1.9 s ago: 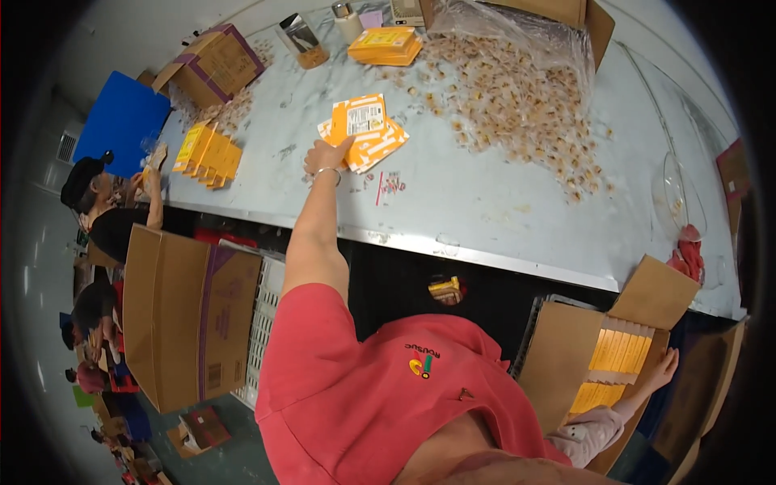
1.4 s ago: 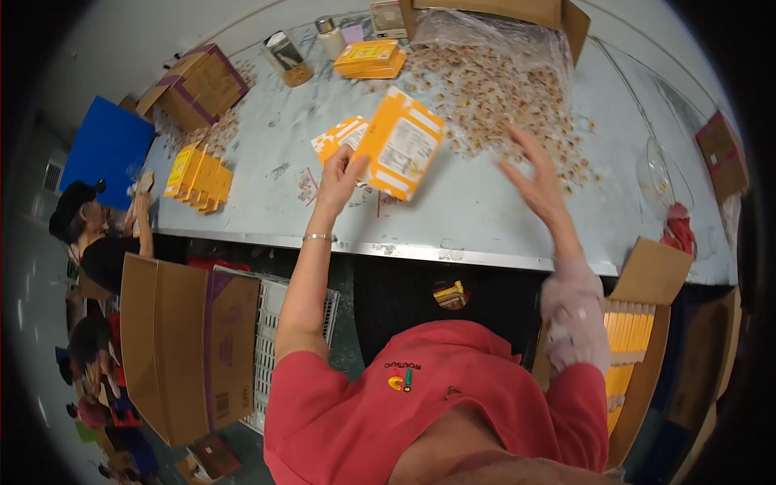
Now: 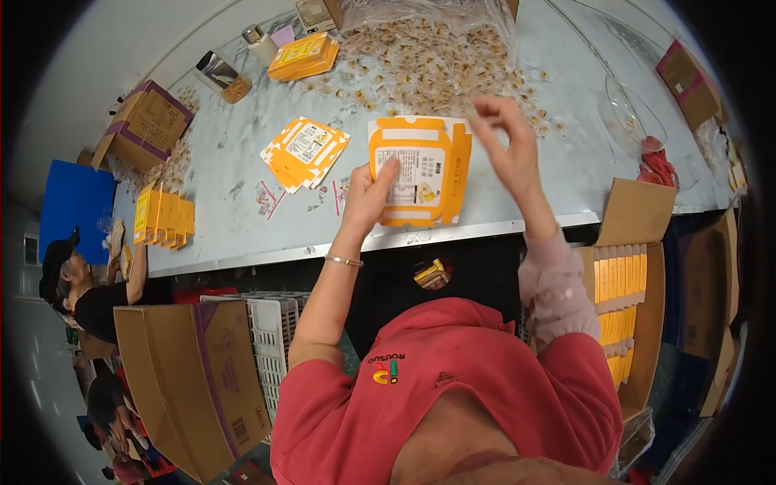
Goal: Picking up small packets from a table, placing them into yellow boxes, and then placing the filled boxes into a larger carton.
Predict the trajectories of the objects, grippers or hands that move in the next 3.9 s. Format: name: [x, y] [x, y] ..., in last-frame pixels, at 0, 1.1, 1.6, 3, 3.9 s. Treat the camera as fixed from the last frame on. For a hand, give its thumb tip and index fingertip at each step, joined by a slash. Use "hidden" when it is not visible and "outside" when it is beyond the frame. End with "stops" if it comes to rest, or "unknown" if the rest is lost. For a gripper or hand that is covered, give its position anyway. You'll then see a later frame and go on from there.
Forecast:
yellow product box: [418, 171] [434, 188] [354, 179] [340, 180] [376, 185]
left hand: [399, 163]/[404, 157] [426, 191]/[410, 166] [332, 184]/[319, 178] [481, 193]/[477, 168] [381, 219]/[387, 158]
right hand: [463, 128]/[464, 108] [460, 172]/[453, 153] [505, 127]/[518, 114] [533, 129]/[528, 111] [488, 172]/[495, 149]

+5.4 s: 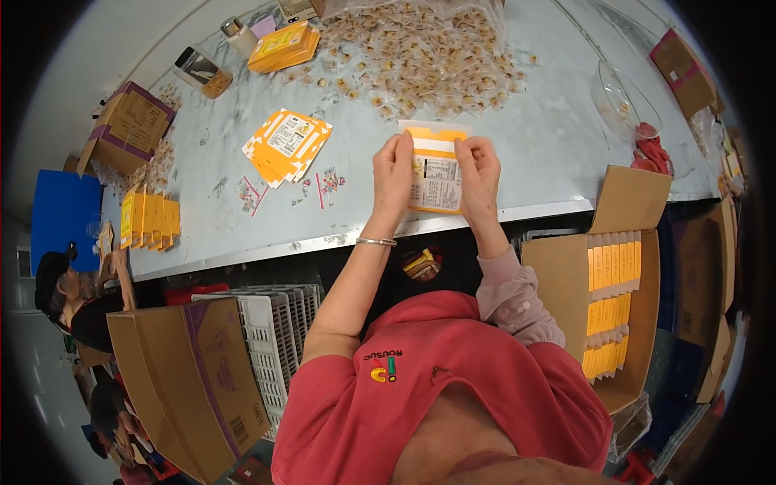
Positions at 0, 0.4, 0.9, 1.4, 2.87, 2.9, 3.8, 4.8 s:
yellow product box: [435, 173] [438, 181] [438, 173] [494, 220] hidden hidden hidden hidden
yellow product box: [291, 138] [291, 138] [291, 138] [291, 138] [289, 140] [283, 142] [347, 155] [408, 156]
left hand: [411, 138]/[409, 137] [428, 188]/[416, 165] [429, 183]/[406, 151] [468, 201]/[473, 159] [287, 148]/[251, 153] [285, 153]/[250, 162] [308, 140]/[310, 149] [367, 135]/[358, 105]
right hand: [459, 146]/[457, 150] [465, 159]/[464, 148] [493, 150]/[468, 132] [496, 217]/[498, 179] [653, 253]/[662, 243] [654, 250]/[662, 240] [374, 122]/[359, 103] [448, 130]/[454, 86]

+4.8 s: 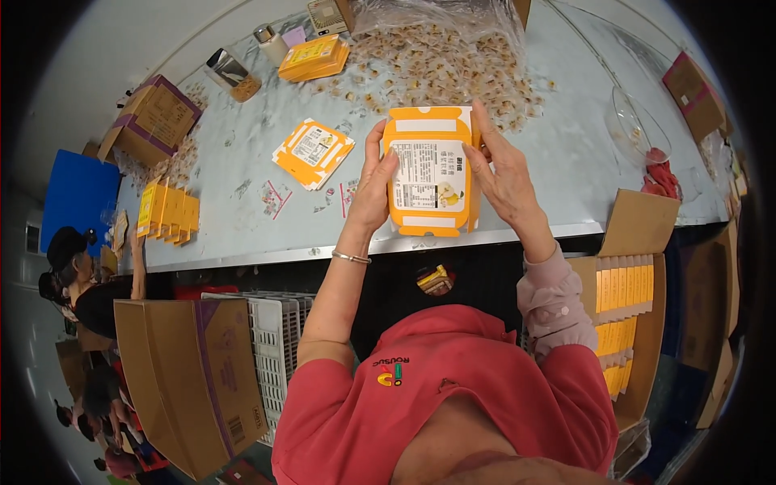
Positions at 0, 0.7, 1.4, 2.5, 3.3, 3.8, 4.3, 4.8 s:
yellow product box: [430, 171] [438, 184] [446, 180] [327, 183] [327, 183] [333, 187] [328, 187] [374, 188]
bunch of small clear packets: hidden hidden hidden [482, 159] [524, 179] stops
left hand: [393, 149]/[385, 121] [415, 174]/[400, 156] [438, 190]/[421, 162] [401, 157]/[394, 136] [452, 192]/[454, 176] [337, 183]/[345, 158] [317, 214]/[354, 171] [384, 223]/[389, 162]
right hand: [468, 149]/[475, 107] [464, 158]/[467, 152] [473, 169]/[464, 158] [492, 129]/[494, 117] [556, 150]/[549, 142] [463, 138]/[459, 128] [459, 147]/[442, 137] [430, 184]/[432, 165]

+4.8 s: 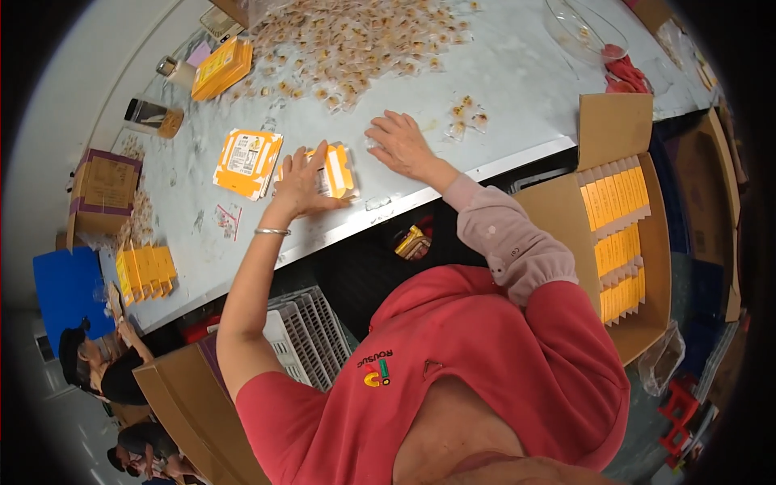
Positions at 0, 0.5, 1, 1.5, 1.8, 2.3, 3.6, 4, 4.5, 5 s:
yellow product box: [319, 173] [368, 150] [371, 126] [369, 121] [388, 145] [393, 155] [668, 194] [648, 186] [638, 183] hidden
bunch of small clear packets: [466, 119] [466, 119] [362, 91] hidden hidden hidden hidden hidden hidden hidden
left hand: [339, 206]/[324, 142] [390, 184]/[365, 120] [395, 138]/[348, 96] [358, 122]/[321, 94] [353, 125]/[344, 121] [384, 162]/[363, 140] [541, 166]/[548, 151] [462, 157]/[462, 144] [435, 162]/[428, 149] [266, 177]/[250, 169]
right hand: [372, 150]/[368, 130] [443, 103]/[450, 92] [446, 60]/[421, 56] [399, 107]/[401, 79] [403, 116]/[406, 111] [432, 116]/[406, 113] [666, 211]/[675, 208] [649, 202]/[658, 195] [635, 184]/[639, 176] [662, 199]/[667, 187]

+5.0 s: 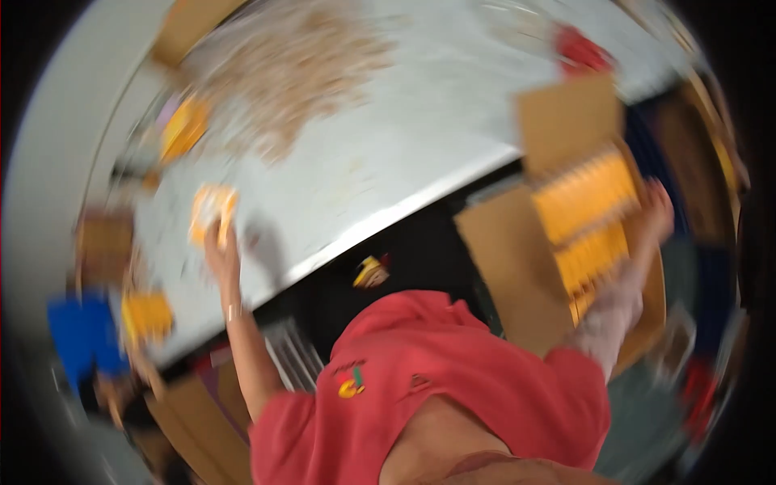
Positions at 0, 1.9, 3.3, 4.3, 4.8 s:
yellow product box: [212, 212] [235, 225] [234, 269] [222, 257] [226, 250]
left hand: [230, 226]/[218, 219] [236, 203]/[241, 213] [246, 211]/[271, 209] [286, 215]/[264, 198] [227, 244]/[227, 240]
right hand: [645, 197]/[651, 182] [266, 160]/[254, 142] [292, 192]/[295, 195] [309, 184]/[303, 162] [316, 143]/[316, 123]

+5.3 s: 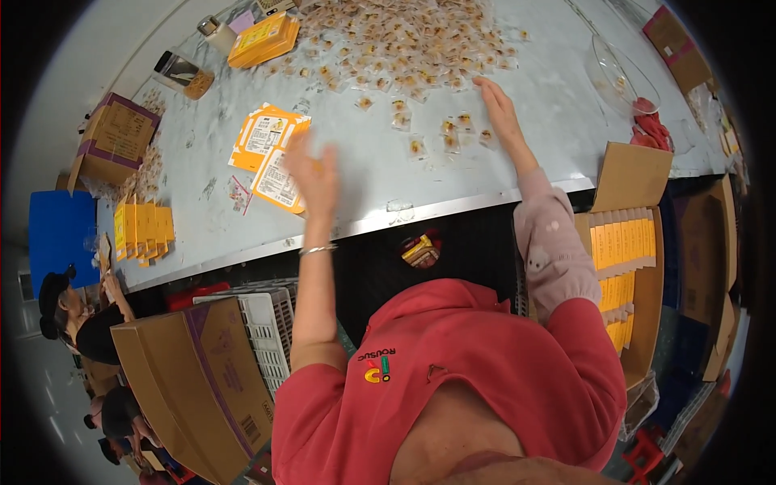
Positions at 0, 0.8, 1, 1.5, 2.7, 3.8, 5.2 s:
yellow product box: [281, 181] [281, 181] [281, 181] [290, 189] [323, 178] [373, 157] [426, 163]
bunch of small clear packets: [407, 130] [391, 137] [390, 145] [388, 148] [404, 149] [401, 144] hidden
left hand: [335, 150]/[312, 132] [400, 134]/[396, 121] [303, 135]/[304, 108] [276, 216]/[297, 163] [335, 210]/[314, 153] [391, 186]/[368, 131] [418, 173]/[401, 148]
right hand: [477, 90]/[468, 81] [481, 143]/[478, 123] [493, 111]/[482, 102] [409, 134]/[393, 121] [436, 101]/[430, 94] [404, 125]/[396, 122] [470, 139]/[443, 127]

